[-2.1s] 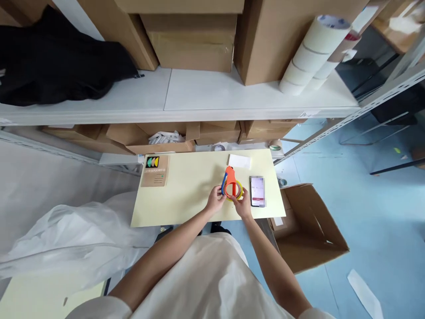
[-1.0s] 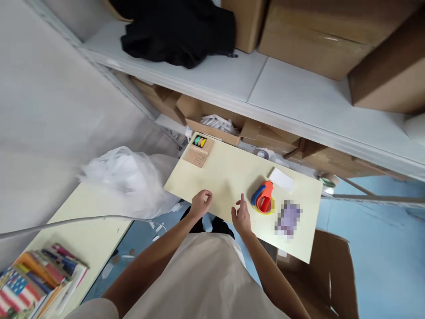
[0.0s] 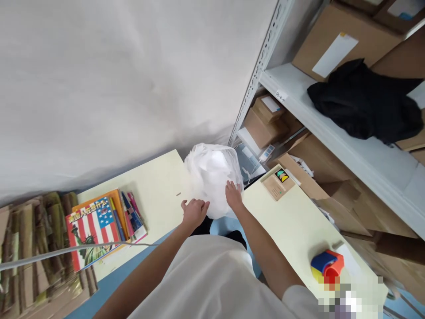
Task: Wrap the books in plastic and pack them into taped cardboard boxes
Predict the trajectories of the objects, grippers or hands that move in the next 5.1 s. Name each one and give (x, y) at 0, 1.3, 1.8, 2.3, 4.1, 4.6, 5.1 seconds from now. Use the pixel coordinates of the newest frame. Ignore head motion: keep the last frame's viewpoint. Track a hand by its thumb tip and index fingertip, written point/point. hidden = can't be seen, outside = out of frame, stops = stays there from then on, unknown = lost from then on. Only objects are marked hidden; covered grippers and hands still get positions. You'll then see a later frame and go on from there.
brown book with colorful logo: (278, 182) (278, 182) (278, 182) (278, 182) (286, 184) (300, 248) (293, 245)
translucent plastic wrapping sheet: (214, 191) (268, 192) (277, 216) (270, 222) (265, 215) stops
left hand: (207, 202)/(205, 213) (240, 194)/(251, 194) (271, 230)/(274, 233) (269, 237)/(270, 221) (275, 183)/(276, 182) (281, 243)/(283, 236) (279, 245)/(284, 236)
right hand: (228, 191)/(223, 188) (349, 221)/(339, 220) (320, 267)/(317, 255) unknown

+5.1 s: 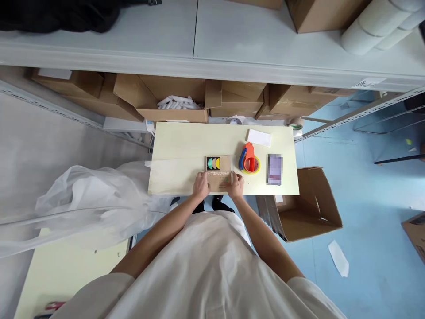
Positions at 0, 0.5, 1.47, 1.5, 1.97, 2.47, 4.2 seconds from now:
brown book with colorful logo: (218, 174) (218, 174) (209, 173) (209, 173) (209, 174) (216, 172) (151, 135)
translucent plastic wrapping sheet: (186, 175) (188, 176) (197, 173) (197, 173) (201, 174) (209, 172) (155, 140)
left hand: (208, 186)/(209, 175) (207, 188)/(212, 175) (192, 169)/(199, 176) (192, 170)/(198, 176) (202, 177)/(200, 174) (217, 182)/(217, 177) (156, 151)/(158, 150)
right hand: (227, 185)/(232, 174) (224, 176)/(227, 173) (204, 179)/(203, 175) (204, 179)/(203, 175) (219, 184)/(223, 175) (218, 181)/(222, 175) (177, 158)/(185, 148)

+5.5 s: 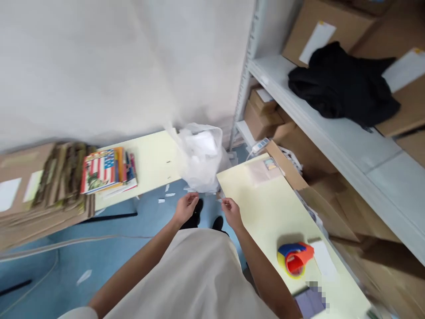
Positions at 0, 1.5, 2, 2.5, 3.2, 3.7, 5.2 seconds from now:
small cardboard box with white labels: (20, 180) outside outside outside outside (120, 261) (304, 215)
left hand: (200, 199)/(199, 198) outside/(1, 220) outside outside outside (150, 204)/(145, 177) (266, 204)/(265, 199)
right hand: (223, 204)/(222, 202) (16, 214)/(33, 206) (9, 215)/(34, 205) (17, 241)/(31, 233) (62, 209)/(85, 196) (214, 248)/(219, 246) unknown

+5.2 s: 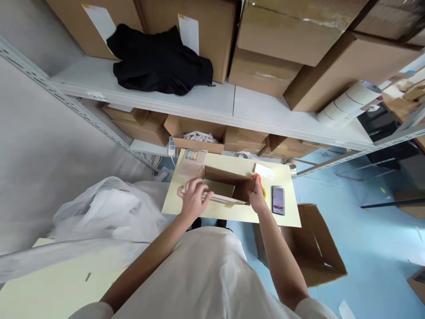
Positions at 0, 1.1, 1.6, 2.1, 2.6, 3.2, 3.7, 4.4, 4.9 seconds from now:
orange and blue tape dispenser: (259, 185) (259, 185) (259, 185) (259, 185) (259, 185) (259, 185) (255, 187) (261, 182) (245, 186)
small cardboard box with white labels: (222, 186) (221, 193) (221, 191) (220, 193) (222, 192) (227, 195) (226, 191) (223, 192) (220, 196)
left hand: (210, 191)/(207, 188) (204, 183)/(203, 189) (210, 191)/(205, 180) (203, 198)/(202, 191) (203, 191)/(198, 176) (213, 191)/(214, 180) (225, 200)/(226, 187) (225, 203)/(226, 188) (223, 181)/(225, 179)

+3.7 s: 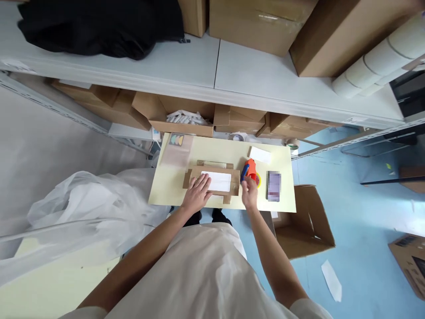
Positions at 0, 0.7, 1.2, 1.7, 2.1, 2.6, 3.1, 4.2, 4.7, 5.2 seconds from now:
orange and blue tape dispenser: (250, 173) (249, 173) (230, 181) (228, 183) (225, 185) (221, 187) (220, 187) (243, 180) (252, 183) (253, 187)
small cardboard box with white labels: (214, 182) (211, 183) (205, 190) (205, 191) (208, 191) (208, 190) (209, 190) (202, 179) stops
left hand: (212, 192)/(214, 178) (213, 195)/(213, 179) (207, 174)/(211, 170) (214, 174)/(213, 176) (198, 175)/(197, 177) (189, 178)/(187, 179) (197, 185)/(191, 169) (232, 200)/(226, 172) (229, 203)/(231, 179) (234, 201)/(232, 182)
right hand: (241, 181)/(241, 177) (260, 173)/(258, 171) (238, 170)/(239, 175) (237, 173)/(237, 177) (234, 177)/(235, 179) (227, 179)/(231, 181) (227, 178)/(232, 181) (246, 175)/(245, 179) (251, 178)/(254, 181) (239, 180)/(240, 181)

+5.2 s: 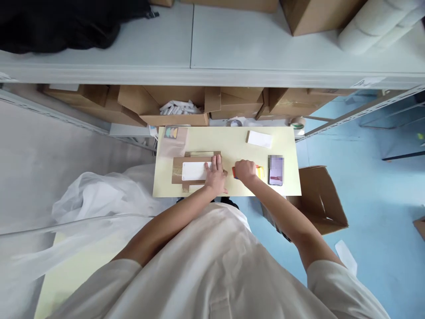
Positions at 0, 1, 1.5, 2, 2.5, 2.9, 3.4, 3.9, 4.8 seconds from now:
small cardboard box with white labels: (197, 171) (199, 174) (201, 176) (204, 176) (201, 176) (201, 177) (208, 177) (208, 164) (209, 165)
left hand: (231, 189)/(228, 169) (185, 181)/(180, 166) (181, 165)/(185, 160) (179, 195)/(179, 179) (172, 170)/(173, 170) (181, 176)/(185, 172) (197, 194)/(182, 170) (192, 178)/(183, 158) (166, 157)/(164, 153)
right hand: (234, 167)/(237, 168) (218, 183)/(224, 166) (226, 167)/(226, 164) (226, 195)/(233, 178) (225, 171)/(234, 157) (214, 184)/(210, 185) (219, 195)/(236, 170) (217, 181)/(236, 164) (215, 182)/(236, 165)

